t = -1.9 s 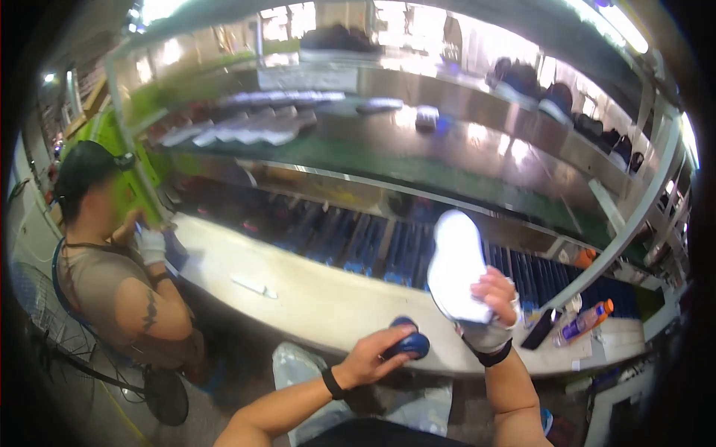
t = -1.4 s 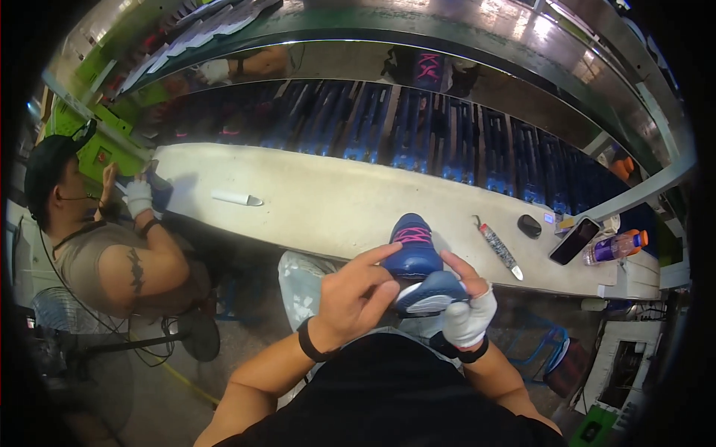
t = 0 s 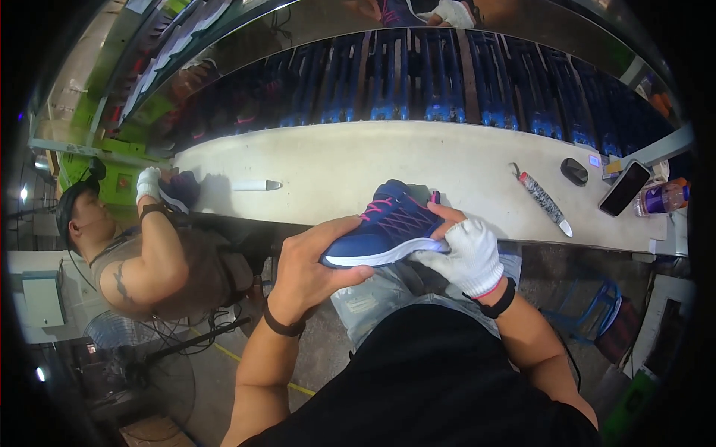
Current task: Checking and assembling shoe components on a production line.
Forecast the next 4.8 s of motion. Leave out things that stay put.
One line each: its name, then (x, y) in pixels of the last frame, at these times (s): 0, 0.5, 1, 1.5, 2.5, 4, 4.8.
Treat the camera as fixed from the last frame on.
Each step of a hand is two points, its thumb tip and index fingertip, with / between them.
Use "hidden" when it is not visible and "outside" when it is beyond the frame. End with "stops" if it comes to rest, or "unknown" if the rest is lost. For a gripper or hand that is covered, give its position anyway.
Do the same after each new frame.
navy shoe upper with pink laces: (386, 223) (380, 237) (401, 245) (445, 235) (379, 232) (420, 265) (471, 281)
white shoe sole: (383, 256) (379, 263) (408, 287) (461, 284) (409, 222) (425, 307) (471, 327)
left hand: (372, 271)/(357, 222) (374, 268)/(340, 215) (414, 289)/(406, 245) (474, 284)/(460, 271) (399, 249)/(392, 185) (424, 313)/(427, 246) (402, 321)/(365, 241)
right hand: (421, 259)/(436, 238) (399, 257)/(404, 251) (448, 274)/(473, 218) (473, 302)/(510, 226) (402, 257)/(395, 160) (444, 267)/(464, 228) (571, 234)/(539, 195)

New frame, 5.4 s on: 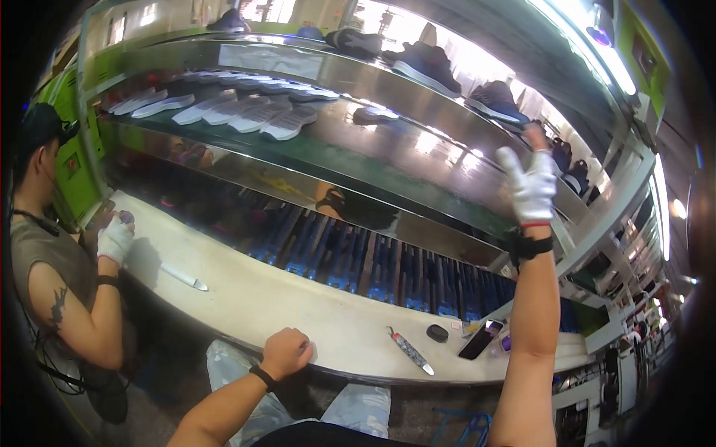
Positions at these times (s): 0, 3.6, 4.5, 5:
navy shoe upper with pink laces: hidden hidden (332, 333) (318, 314)
white shoe sole: hidden (426, 190) (426, 190) (387, 174)
left hand: (309, 344)/(304, 344) (314, 274)/(310, 262) (329, 321)/(339, 315) (349, 359)/(361, 345)

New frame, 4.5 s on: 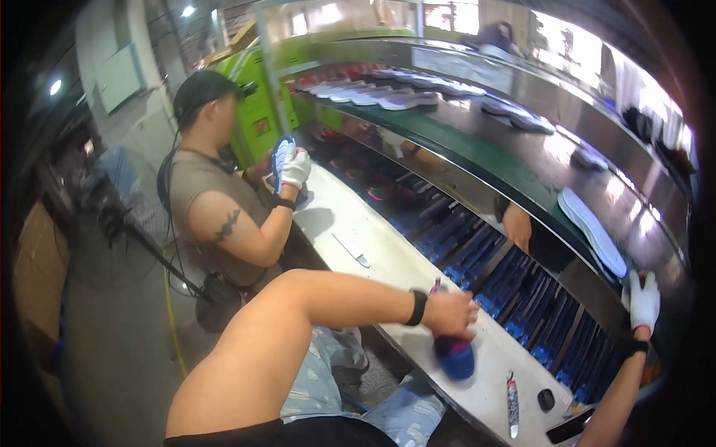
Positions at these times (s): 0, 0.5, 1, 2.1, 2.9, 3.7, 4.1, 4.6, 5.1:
navy shoe upper with pink laces: (453, 344) (450, 322) (459, 372) (456, 381) (432, 366) (441, 379) (466, 387) (469, 387) (430, 354)
white shoe sole: (591, 231) (555, 200) (533, 371) (443, 407) (417, 385) (427, 403) (460, 408) (456, 405) (452, 359)
left hand: (455, 332)/(467, 330) (453, 375)/(470, 367) (442, 393)/(469, 380) (436, 414)/(425, 394) (415, 398)/(438, 348) (414, 404)/(442, 374) (440, 408)/(442, 394) (425, 391)/(427, 374) (414, 372)/(435, 335)
right hand: (638, 277)/(643, 278) (570, 240)/(577, 228) (512, 388)/(528, 396) (429, 420)/(459, 415) (410, 400)/(431, 394) (437, 402)/(470, 378) (441, 424)/(484, 398) (472, 420)/(497, 403) (438, 397)/(467, 330)

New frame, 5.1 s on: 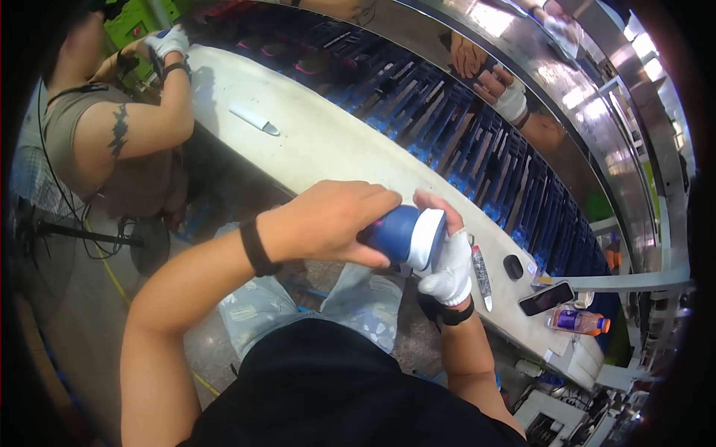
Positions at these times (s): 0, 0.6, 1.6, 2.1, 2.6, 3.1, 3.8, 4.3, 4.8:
navy shoe upper with pink laces: (392, 234) (401, 197) (441, 258) (393, 238) (386, 234) (387, 236) (462, 261) (476, 250) hidden
white shoe sole: (426, 239) (439, 211) (438, 290) (370, 271) (355, 269) (379, 272) (447, 290) (464, 271) (655, 108)
left hand: (377, 261)/(393, 208) (390, 225)/(393, 172) (418, 303)/(458, 251) (356, 278)/(387, 231) (348, 277)/(381, 226) (358, 280)/(381, 257) (429, 275)/(445, 231) (388, 208)/(377, 207) (388, 211)/(375, 210)
right hand: (418, 291)/(429, 197) (458, 207)/(455, 166) (410, 274)/(436, 246) (382, 275)/(394, 255) (368, 277)/(381, 270) (384, 275)/(414, 223) (414, 321)/(499, 264) (483, 289)/(532, 261) unknown

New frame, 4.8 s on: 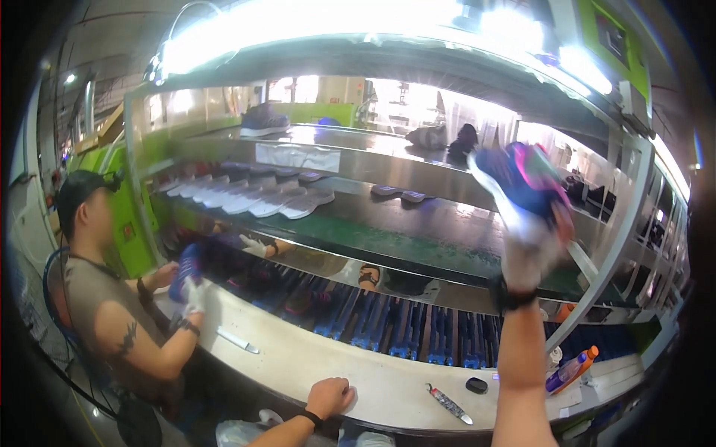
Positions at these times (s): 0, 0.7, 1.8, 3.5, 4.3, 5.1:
navy shoe upper with pink laces: (524, 184) (472, 147) (472, 147) hidden hidden hidden
white shoe sole: (500, 201) (469, 163) (469, 163) hidden hidden hidden
navy shoe upper with pink laces: (304, 299) hidden (331, 388) (373, 401) (360, 399) (321, 411)
white shoe sole: (307, 203) (307, 203) (307, 203) (378, 423) (355, 422) (323, 428)
left hand: (353, 391)/(343, 394) (322, 319)/(317, 301) (351, 435)/(366, 412) (375, 436)/(357, 425) (366, 436)/(361, 384) (312, 435)/(290, 403)
right hand: (514, 206)/(545, 190) (422, 257)/(435, 254) (328, 240)/(333, 233) (385, 440)/(396, 428) (351, 438)/(365, 427) (337, 437)/(349, 424)

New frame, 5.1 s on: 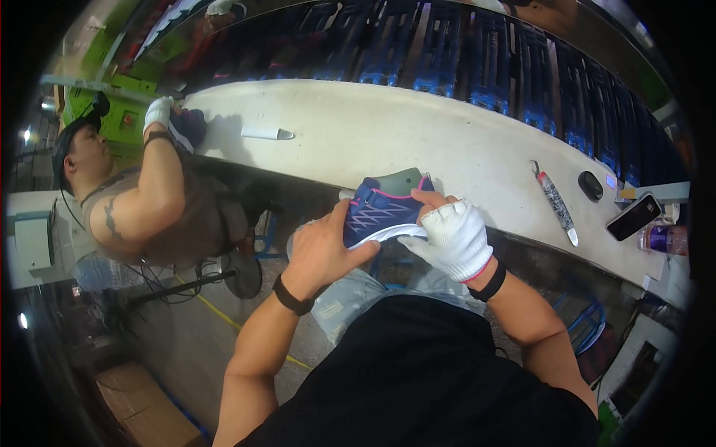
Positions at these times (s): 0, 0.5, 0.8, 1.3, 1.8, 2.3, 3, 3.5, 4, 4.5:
navy shoe upper with pink laces: (385, 209) (476, 208) (476, 204) (472, 203) (414, 179) (398, 150) (485, 161) (435, 178) (390, 218) (449, 211)
white shoe sole: (389, 235) (473, 251) (478, 251) (465, 246) (462, 168) (463, 129) (530, 147) (449, 211) (391, 256) (456, 266)
left hand: (376, 246)/(346, 200) (467, 258)/(460, 225) (475, 257)/(465, 238) (425, 234)/(425, 208) (407, 215)/(402, 155) (402, 185)/(381, 125) (472, 169)/(490, 107) (430, 258)/(434, 159) (392, 268)/(376, 221) (387, 332)/(328, 207)
right hand: (410, 243)/(426, 224) (464, 289)/(520, 202) (471, 278)/(516, 198) (474, 271)/(511, 217) (437, 223)/(440, 122) (473, 108)/(457, 82) (517, 101)/(498, 90) (445, 220)/(476, 196) (406, 258)/(421, 191) (542, 210)/(520, 170)

